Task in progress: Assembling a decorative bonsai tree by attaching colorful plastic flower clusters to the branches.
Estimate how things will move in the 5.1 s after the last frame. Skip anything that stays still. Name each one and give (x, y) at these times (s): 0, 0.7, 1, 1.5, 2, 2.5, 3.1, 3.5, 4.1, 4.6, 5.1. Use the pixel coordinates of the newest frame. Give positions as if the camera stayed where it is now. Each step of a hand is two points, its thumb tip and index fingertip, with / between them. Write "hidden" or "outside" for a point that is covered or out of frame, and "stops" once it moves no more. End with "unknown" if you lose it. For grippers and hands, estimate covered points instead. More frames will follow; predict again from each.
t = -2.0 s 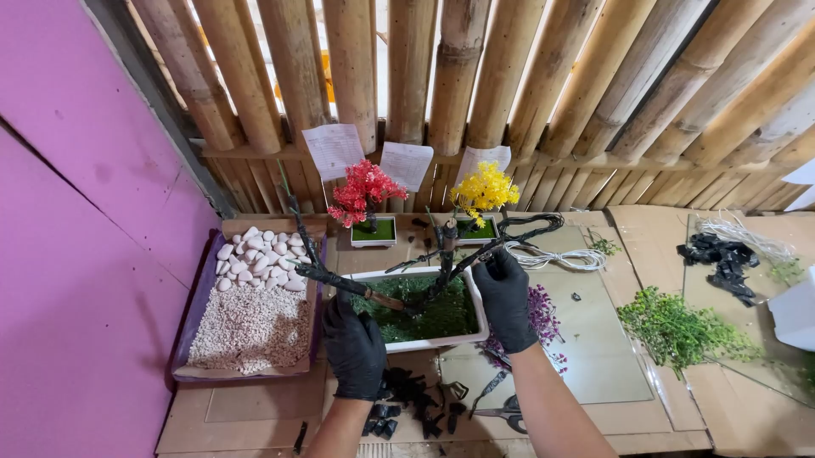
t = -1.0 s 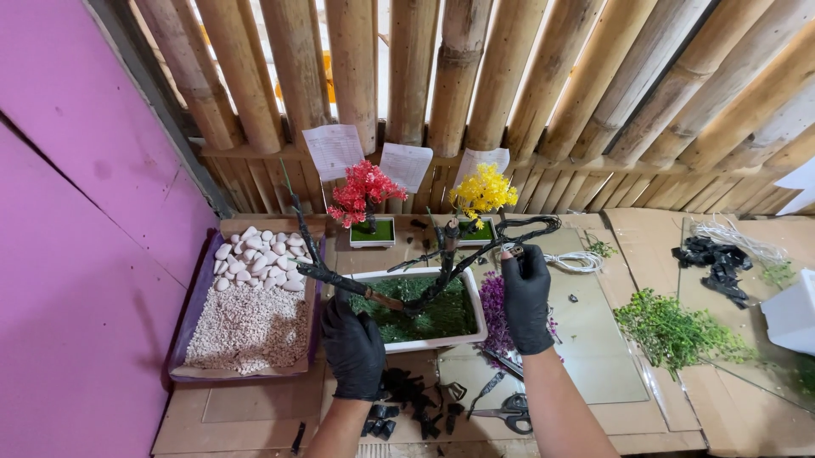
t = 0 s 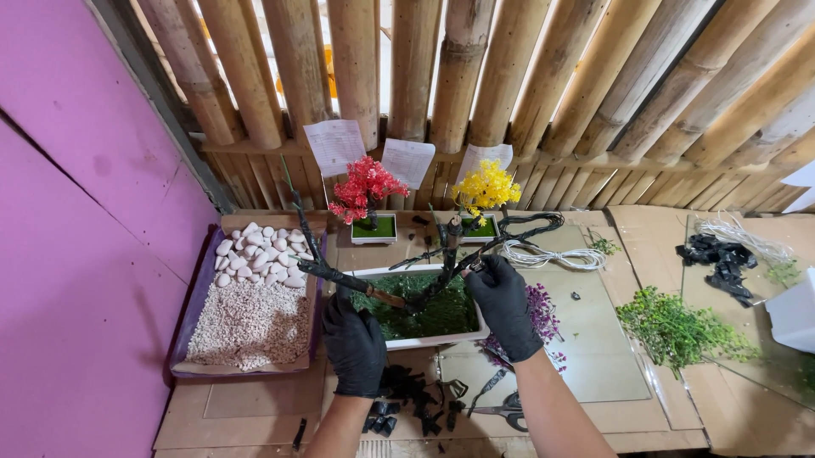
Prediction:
purple lighter: (476, 268) (485, 263) (469, 255) (473, 271) (503, 266) (472, 269) (479, 284) (482, 268) (487, 279) (483, 277) (498, 257)
right hand: (464, 273)/(479, 279) (475, 263)/(481, 277) (457, 256)/(459, 251) (463, 274)/(466, 271) (493, 265)/(489, 265) (461, 272)/(473, 284) (473, 284)/(485, 302) (473, 270)/(483, 281) (467, 287)/(466, 274) (477, 270)/(487, 271) (511, 252)/(492, 239)

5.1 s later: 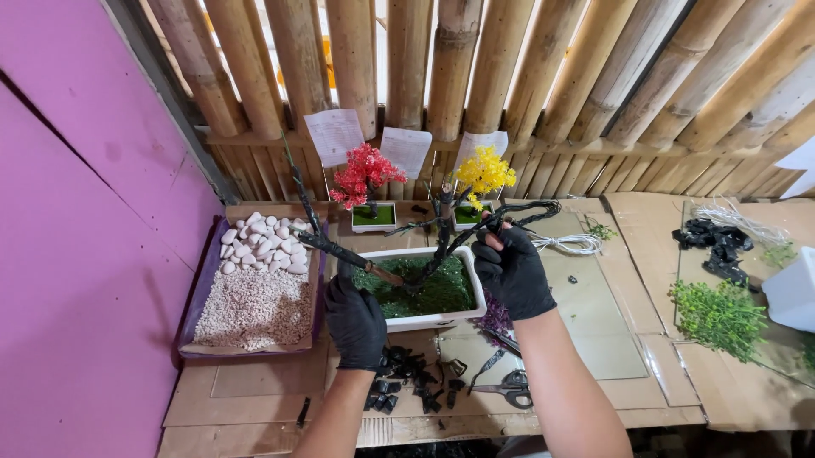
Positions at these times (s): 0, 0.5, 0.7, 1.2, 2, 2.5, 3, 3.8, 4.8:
purple lighter: (492, 233) (508, 232) (526, 226) (520, 221) (507, 218) (507, 233) (482, 217) (479, 223) (499, 229)
right hand: (503, 227)/(485, 216) (512, 216)/(503, 211) (517, 216)/(514, 225) (506, 225)/(528, 216) (487, 224)/(503, 214) (497, 234)/(496, 240) (468, 210)/(473, 203) (469, 216)/(475, 217) (508, 223)/(508, 214)

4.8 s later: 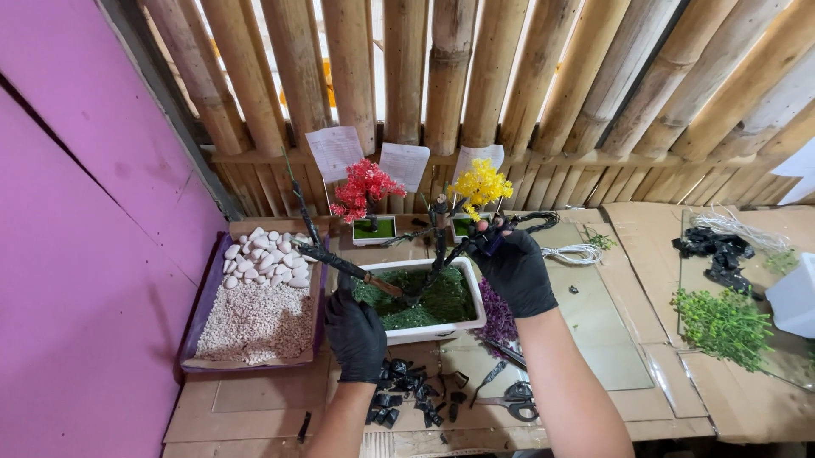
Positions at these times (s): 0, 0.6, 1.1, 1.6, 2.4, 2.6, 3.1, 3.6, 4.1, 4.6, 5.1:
purple lighter: (493, 240) (492, 244) (483, 265) (480, 286) (492, 386) (482, 358) (459, 349) stops
black plastic strip: hidden hidden hidden hidden (476, 395) (476, 395) (476, 395) (476, 395) (476, 395) (459, 391) (465, 366)
left hand: (362, 306)/(346, 284) (364, 304)/(346, 285) (363, 303)/(345, 283) (362, 306)/(342, 280) (374, 305)/(371, 292) (374, 305)/(372, 293) (374, 302)/(374, 296) (371, 298)/(371, 303) (375, 297)/(370, 299) stops
right hand: (502, 234)/(501, 226) (504, 235)/(500, 224) (495, 255)/(489, 245) (494, 273)/(489, 264) (487, 380)/(483, 379) (475, 364)/(477, 353) (465, 349)/(456, 341) (469, 346)/(470, 342) (483, 371)/(485, 363) (454, 378)/(458, 374) (473, 351)/(468, 349)

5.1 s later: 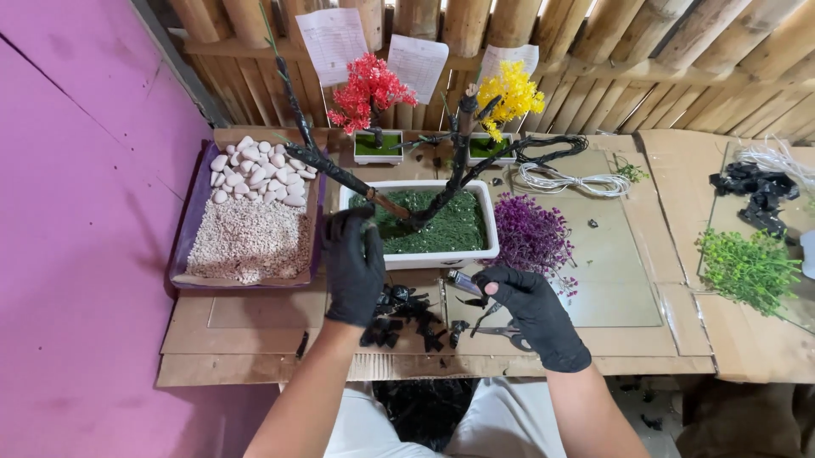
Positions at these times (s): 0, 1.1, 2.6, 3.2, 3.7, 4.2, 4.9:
bonsai branch in white planter: (419, 218) (416, 204) (414, 198) stops
black plastic strip: (475, 300) (450, 237) (510, 135) (520, 127) (531, 110) (523, 74) (525, 85)
left hand: (370, 232)/(374, 219) (428, 232)/(432, 224) (446, 119)/(449, 108) (459, 124)/(458, 107) (462, 123)/(460, 104) (461, 116)/(466, 101) (465, 122)/(470, 100)
right hand: (484, 285)/(478, 281) (464, 252)/(463, 257) (557, 181)/(567, 169) (582, 159)/(585, 153) (599, 123)/(604, 118) (574, 52)/(587, 51) (577, 53)/(586, 55)

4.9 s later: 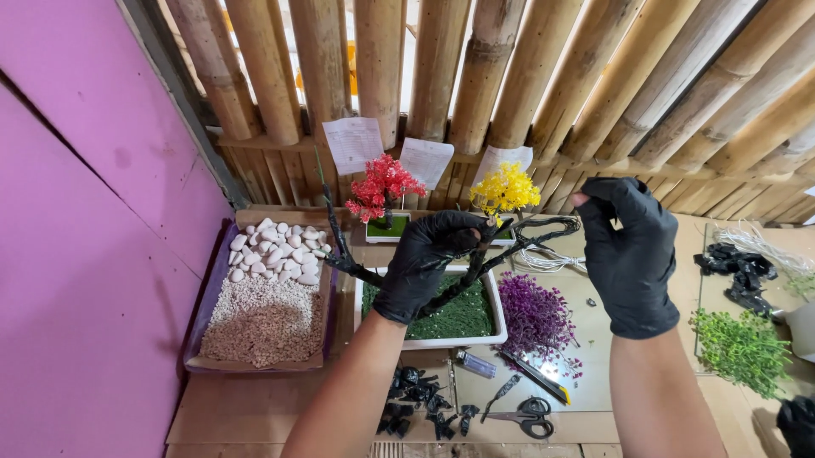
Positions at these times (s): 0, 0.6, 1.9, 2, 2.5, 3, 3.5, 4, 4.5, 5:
black plastic strip: (532, 219) (469, 199) (434, 216) (432, 219) (443, 229) (482, 238) (505, 251) (509, 244) (507, 249) (496, 256)
left hand: (478, 235)/(482, 216) (468, 268)/(482, 259) (475, 223)/(476, 207) (469, 229)/(471, 207) (465, 231)/(470, 226) (469, 238)/(477, 211) (474, 233)/(483, 216) stops
right hand: (573, 191)/(581, 195) (447, 173)/(452, 166) (454, 205)/(458, 209) (460, 198)/(464, 214) (459, 229)/(447, 226) (466, 253)/(476, 243) (508, 279)/(507, 270) (530, 256)/(530, 231) (536, 271)/(523, 269) (515, 280)/(503, 281)

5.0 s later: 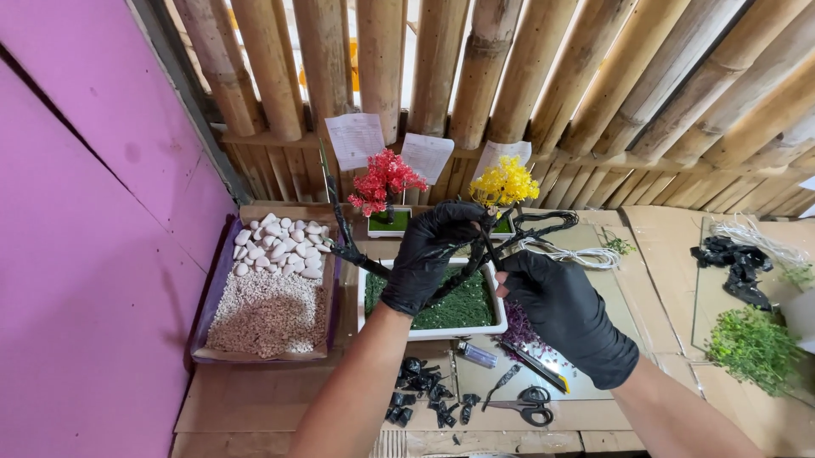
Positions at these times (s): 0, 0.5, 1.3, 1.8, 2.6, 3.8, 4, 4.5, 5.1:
black plastic strip: (492, 252) (483, 258) (519, 233) (505, 215) (476, 202) (462, 224) (463, 228) (477, 234) (480, 237)
left hand: (476, 230)/(481, 212) (476, 230)/(478, 213) (476, 233)/(480, 215) (477, 231)/(481, 210) (480, 199)/(481, 199) (448, 224)/(445, 218) (446, 231)/(448, 224) (485, 264)/(479, 248) (496, 259)/(478, 237)
right hand: (511, 276)/(499, 277) (494, 292)/(486, 285) (559, 237)/(551, 231) (538, 201)/(525, 197) (467, 194)/(464, 186) (516, 225)/(514, 205) (496, 257)/(492, 239) (485, 262)/(495, 242) (479, 245)/(490, 233)

